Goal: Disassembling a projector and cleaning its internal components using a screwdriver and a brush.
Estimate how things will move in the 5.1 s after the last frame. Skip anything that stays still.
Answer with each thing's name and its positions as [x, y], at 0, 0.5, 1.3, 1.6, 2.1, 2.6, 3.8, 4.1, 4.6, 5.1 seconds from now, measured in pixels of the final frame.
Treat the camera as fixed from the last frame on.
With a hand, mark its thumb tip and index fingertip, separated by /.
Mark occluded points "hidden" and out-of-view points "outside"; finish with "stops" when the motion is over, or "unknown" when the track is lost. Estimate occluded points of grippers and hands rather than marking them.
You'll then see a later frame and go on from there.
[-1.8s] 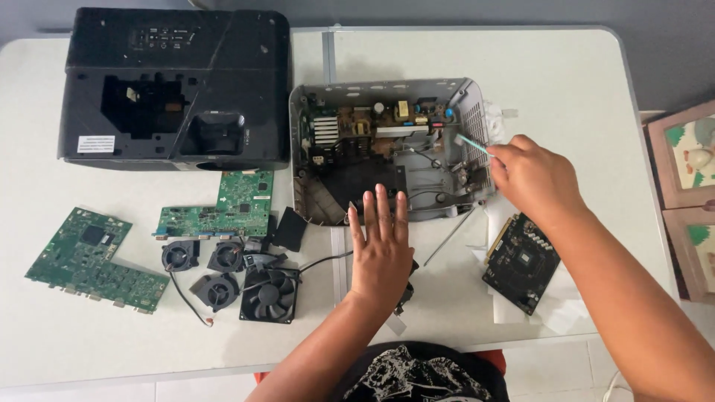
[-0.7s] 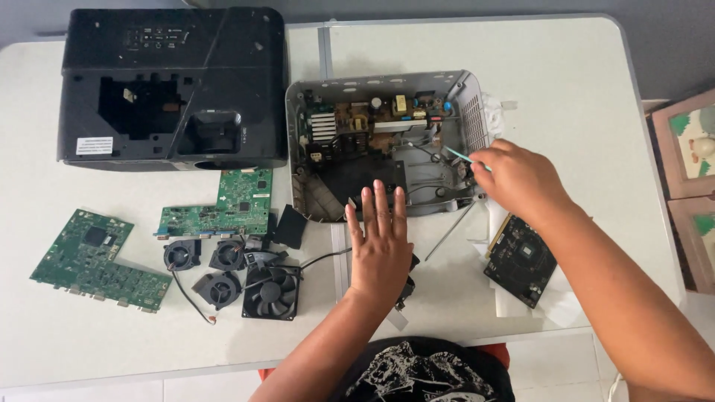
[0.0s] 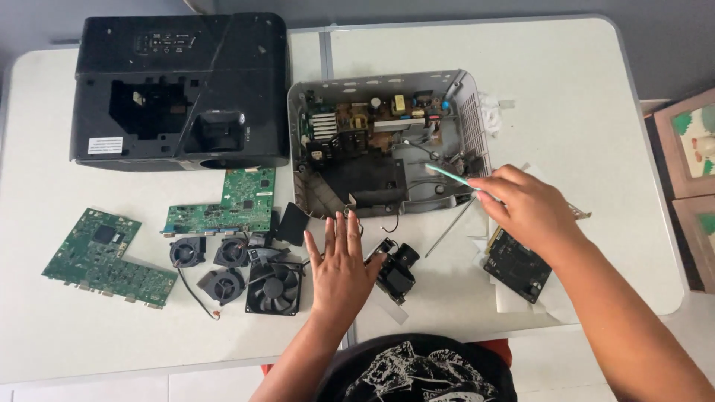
mint green toothbrush: [460, 180] [439, 179] [439, 191] [457, 191] [476, 220] [450, 222] [479, 111] [478, 120] [479, 130] [487, 146]
left hand: [387, 258]/[351, 214] [393, 261]/[362, 216] [390, 260]/[365, 213] [390, 261]/[366, 213] [388, 258]/[368, 214] [390, 261]/[367, 216] [328, 238]/[294, 205] [331, 241]/[293, 208] stops
right hand: [478, 198]/[474, 186] [465, 196]/[458, 185] [469, 204]/[461, 201] [490, 200]/[480, 199] [521, 239]/[499, 230] [481, 241]/[472, 231] [510, 123]/[495, 112] [515, 124]/[486, 118] [522, 133]/[494, 135] [540, 150]/[501, 144]

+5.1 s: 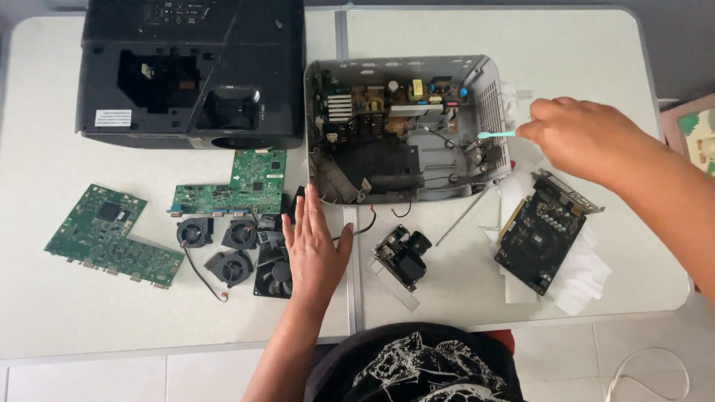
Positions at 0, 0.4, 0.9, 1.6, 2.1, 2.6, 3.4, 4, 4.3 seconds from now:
mint green toothbrush: [509, 134] [528, 139] [382, 189] [353, 196] [356, 206] [365, 210] [356, 206] [363, 194] [369, 206]
left hand: [348, 226]/[310, 189] [334, 221]/[303, 186] [321, 224]/[307, 182] [326, 229]/[311, 186] [327, 230]/[310, 187] [329, 231]/[312, 188] stops
right hand: [566, 139]/[523, 132] [562, 150]/[562, 153] [420, 215]/[407, 199] [379, 217]/[371, 210] [389, 226]/[375, 217] [399, 230]/[383, 222] [387, 224]/[374, 216] [397, 208]/[384, 205] [400, 217]/[391, 213]

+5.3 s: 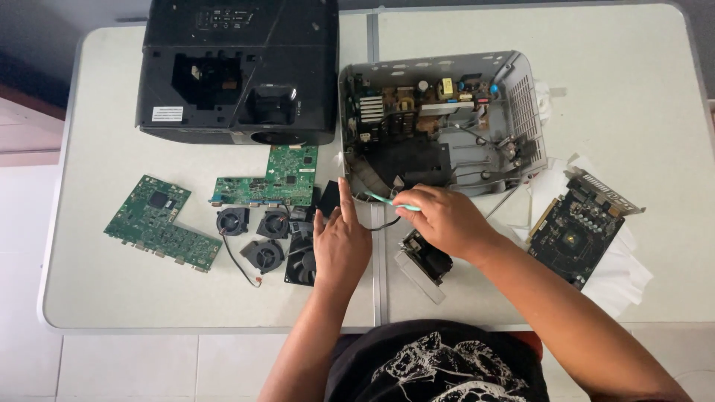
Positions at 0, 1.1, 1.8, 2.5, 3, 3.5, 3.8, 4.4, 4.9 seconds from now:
mint green toothbrush: [391, 202] [400, 192] [416, 217] [409, 206] [399, 196] [390, 197] [385, 198] [374, 200] [394, 166]
right hand: [399, 210]/[394, 202] [410, 191]/[405, 183] [432, 225]/[423, 223] [430, 215]/[422, 217] [431, 189]/[415, 204] [387, 190]/[389, 206] [377, 194]/[377, 209] [386, 181]/[384, 197] [406, 172]/[401, 165]

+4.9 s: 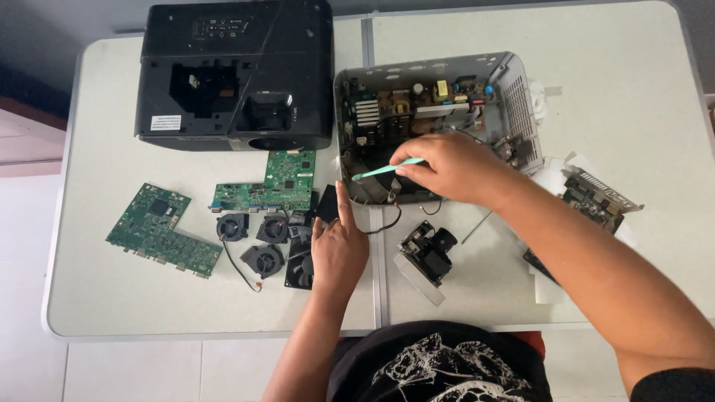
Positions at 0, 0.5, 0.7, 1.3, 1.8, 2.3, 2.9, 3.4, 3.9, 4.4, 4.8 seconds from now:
mint green toothbrush: [390, 169] [382, 193] [375, 185] [346, 177] [364, 177] [365, 181] [369, 181] [375, 181] [383, 176] [358, 183] [365, 183]
right hand: [402, 174]/[397, 167] [381, 202]/[380, 197] [365, 180]/[374, 184] [328, 179]/[348, 183] [342, 163]/[363, 177] [349, 164]/[363, 175] [354, 166]/[364, 176] [362, 163]/[372, 173] [372, 155]/[379, 170] [340, 187]/[353, 189] [347, 171]/[359, 180]

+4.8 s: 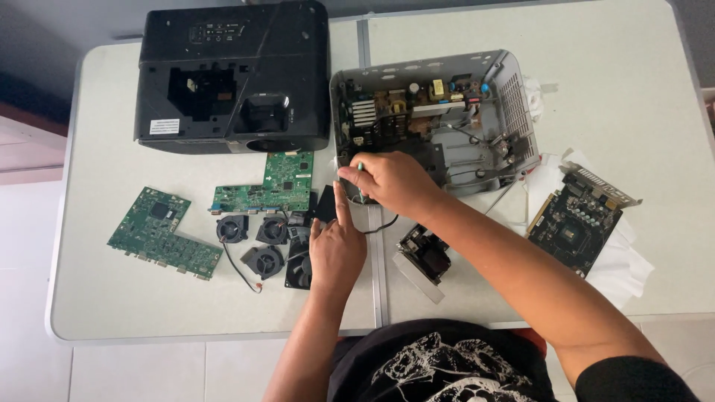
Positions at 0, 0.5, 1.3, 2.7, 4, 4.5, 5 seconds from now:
mint green toothbrush: [361, 183] [365, 180] [368, 192] [373, 161] [369, 190] [374, 204] [387, 192]
right hand: [343, 171]/[355, 180] [352, 164]/[358, 174] [371, 214]/[364, 196] [376, 145]/[377, 155] [375, 221]/[375, 213] [388, 233]/[388, 226] [403, 212]/[397, 205]

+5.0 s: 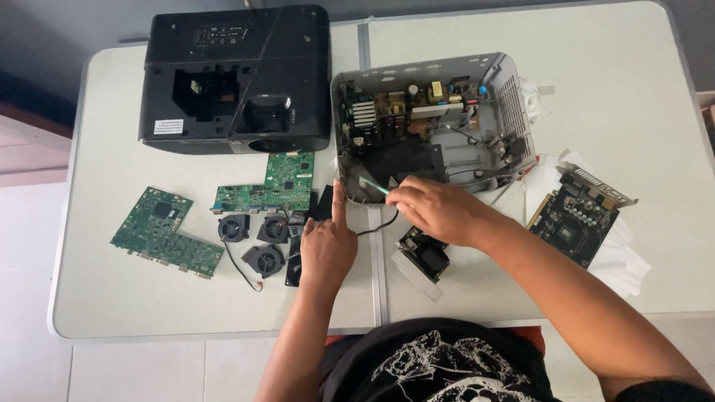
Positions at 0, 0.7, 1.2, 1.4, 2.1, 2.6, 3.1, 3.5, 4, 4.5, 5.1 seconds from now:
mint green toothbrush: [385, 191] [393, 217] [393, 201] [392, 210] [391, 192] [453, 168] [395, 203] [398, 198] [395, 205] [424, 197] [526, 170]
left hand: [346, 234]/[336, 185] [348, 234]/[336, 185] [354, 277]/[353, 252] [366, 277]/[366, 254] [341, 215]/[336, 188] [344, 216]/[338, 187] [348, 213]/[339, 186] [347, 215]/[339, 186] [348, 214]/[340, 187] [351, 218]/[339, 186] [375, 224]/[347, 190]
right hand: [401, 211]/[395, 204] [408, 244]/[402, 235] [414, 228]/[404, 217] [409, 229]/[397, 219] [404, 210]/[395, 202] [478, 199]/[463, 187] [411, 236]/[405, 225] [413, 227]/[404, 214] [407, 234]/[403, 223] [453, 205]/[435, 198] [535, 224]/[523, 199]

